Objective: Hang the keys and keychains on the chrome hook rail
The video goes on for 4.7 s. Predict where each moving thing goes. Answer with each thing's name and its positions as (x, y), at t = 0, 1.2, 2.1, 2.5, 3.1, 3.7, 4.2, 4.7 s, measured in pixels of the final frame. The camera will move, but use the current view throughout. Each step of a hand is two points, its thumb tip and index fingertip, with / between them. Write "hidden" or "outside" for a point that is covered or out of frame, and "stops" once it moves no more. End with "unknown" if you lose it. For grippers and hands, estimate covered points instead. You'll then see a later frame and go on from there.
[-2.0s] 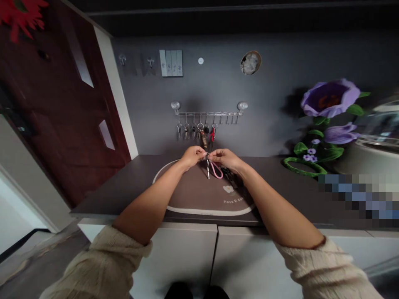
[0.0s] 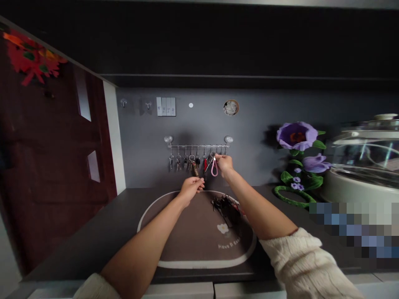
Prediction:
dark key bunch with grey tag: (221, 206) (221, 206) (221, 206) (220, 208) (216, 204) (214, 197) (215, 196) (213, 190)
left hand: (204, 178)/(204, 184) (206, 182)/(206, 185) (207, 189)/(208, 188) (208, 196)/(208, 194) (211, 192)/(211, 194) (211, 186)/(210, 187) (209, 181)/(209, 181) (208, 177)/(208, 176)
right hand: (215, 154)/(214, 157) (215, 160)/(214, 162) (218, 183)/(218, 183) (216, 196)/(218, 199) (212, 192)/(214, 194) (213, 184)/(214, 186) (214, 181)/(212, 181) (213, 177)/(212, 177)

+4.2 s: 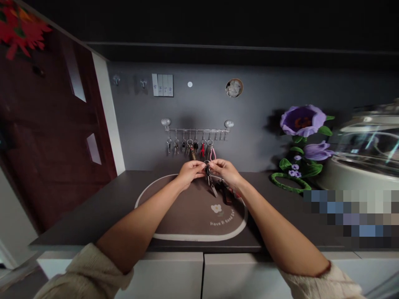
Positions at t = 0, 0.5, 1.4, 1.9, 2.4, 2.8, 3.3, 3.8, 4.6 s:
dark key bunch with grey tag: (210, 179) (209, 173) (219, 149) (220, 151) (219, 152) (218, 151) stops
left hand: (206, 165)/(206, 165) (205, 160)/(206, 160) (206, 165)/(207, 166) (206, 165)/(207, 167) (206, 165)/(207, 166) (207, 165)/(207, 166) (210, 168)/(210, 165) (213, 178)/(213, 177) (215, 176)/(215, 174)
right hand: (211, 164)/(209, 165) (211, 160)/(210, 161) (221, 142)/(221, 142) (221, 142)/(221, 144) (220, 144)/(220, 145) (219, 146)/(219, 146) (226, 156)/(226, 155) (225, 179)/(225, 180) (217, 175)/(218, 177)

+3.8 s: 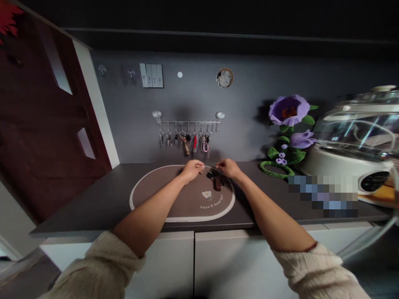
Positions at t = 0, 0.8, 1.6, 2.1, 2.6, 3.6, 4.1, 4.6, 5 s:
keys with brown leather strap: (216, 179) (214, 179) (210, 168) (207, 165) (212, 154) (215, 145) stops
left hand: (205, 168)/(205, 167) (207, 165)/(207, 164) (208, 155)/(208, 157) (206, 150)/(207, 151) (203, 149)/(203, 150) (202, 151)/(203, 152) (202, 151)/(203, 153) (203, 152)/(204, 153) (207, 155)/(207, 155)
right hand: (217, 168)/(217, 169) (209, 164)/(210, 166) (214, 153)/(212, 154) (213, 151)/(211, 152) (216, 139)/(216, 142) (216, 130)/(216, 135) (216, 132)/(216, 137) (216, 135)/(216, 137) (220, 140)/(220, 140)

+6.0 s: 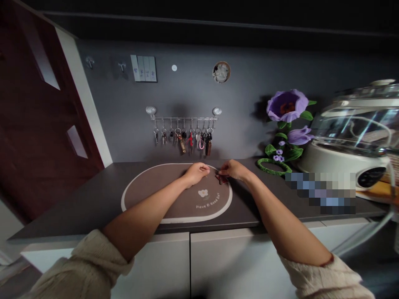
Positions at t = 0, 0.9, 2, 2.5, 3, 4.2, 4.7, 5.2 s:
small keys with reddish tag: (220, 177) (211, 172) (216, 149) (219, 132) (218, 133) (215, 136) stops
left hand: (210, 171)/(211, 170) (212, 165)/(211, 166) (207, 160)/(206, 162) (207, 160)/(206, 164) (206, 160)/(206, 164) (202, 163)/(203, 165) (192, 166)/(188, 155) (161, 186)/(135, 146)
right hand: (219, 173)/(219, 176) (214, 163)/(214, 165) (220, 143)/(219, 147) (219, 127)/(220, 132) (218, 127)/(217, 131) (218, 134)/(219, 134) (207, 152)/(208, 148) (198, 177)/(224, 141)

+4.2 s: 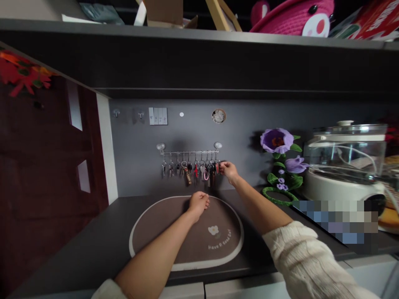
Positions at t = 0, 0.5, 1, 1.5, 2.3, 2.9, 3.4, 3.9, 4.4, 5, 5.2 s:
keys with pink loop strap: (205, 174) (205, 174) (205, 174) (205, 174) (200, 174) (206, 166) (211, 154) (214, 209) (207, 233) (198, 231) (198, 231)
dark key bunch with grey tag: (209, 169) (209, 169) (209, 169) (209, 169) (205, 171) (209, 169) (213, 158) (220, 215) (218, 226) (213, 221) (210, 219)
keys with brown leather strap: (212, 175) (212, 175) (212, 175) (212, 175) (206, 178) (208, 174) (211, 161) (223, 219) (228, 231) (224, 225) (221, 222)
small keys with reddish tag: (218, 168) (216, 169) (216, 169) (216, 169) (210, 165) hidden hidden hidden hidden hidden (208, 210)
keys with gold patterned strap: (187, 176) (187, 176) (187, 176) (187, 176) (188, 173) (182, 168) (179, 159) (160, 216) (155, 232) (160, 231) (160, 231)
keys with bright red fob: (196, 172) (196, 172) (196, 172) (196, 172) (196, 172) (196, 172) (196, 172) (196, 172) (196, 172) (195, 165) (196, 163)
small silver key set: (171, 170) (171, 170) (171, 170) (171, 170) (175, 165) hidden hidden hidden hidden (162, 214) (162, 214)
small black-headed key set: (178, 169) (178, 169) (178, 169) (178, 169) (183, 170) hidden hidden hidden hidden (168, 210) (168, 210)
left hand: (207, 195)/(208, 197) (199, 200)/(195, 188) (175, 225)/(150, 185) (168, 175)/(158, 168) (184, 164)/(182, 162) (181, 157)/(181, 156) (182, 148)/(184, 148) (176, 197)/(174, 198) (176, 210)/(166, 210) (169, 167)/(166, 167) (167, 165)/(166, 167)
right hand: (220, 165)/(221, 166) (213, 185)/(213, 181) (209, 214)/(228, 177) (215, 169)/(221, 163) (203, 162)/(206, 162) (204, 158)/(206, 159) (210, 148)/(211, 148) (212, 201)/(213, 204) (207, 210)/(217, 213) (185, 166)/(195, 166) (191, 161)/(191, 166)

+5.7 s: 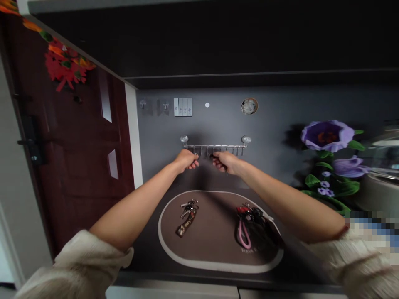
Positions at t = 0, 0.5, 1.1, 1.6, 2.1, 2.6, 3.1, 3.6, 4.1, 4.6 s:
keys with bright red fob: (216, 158) (215, 182) (215, 213) (215, 212) (215, 212) (215, 212) (215, 212) (215, 212) (215, 212) hidden
key with round black fob: (212, 158) (211, 181) (209, 210) stops
small silver key set: (195, 156) (195, 207) hidden hidden hidden hidden hidden hidden hidden (187, 191)
left hand: (199, 157)/(198, 162) (204, 206)/(196, 197) (210, 215)/(201, 204) (197, 152)/(192, 178) (187, 174)/(184, 199) (199, 173)/(195, 180) (187, 193)/(187, 192) (190, 197)/(189, 197) (190, 193)/(189, 194) (189, 182)/(188, 185)
right hand: (213, 154)/(215, 159) (206, 199)/(211, 207) (221, 216)/(221, 208) (240, 154)/(243, 178) (244, 172)/(247, 195) (219, 166)/(220, 178) (198, 195)/(198, 196) (193, 200)/(194, 202) (194, 195)/(194, 195) (190, 185)/(192, 185)

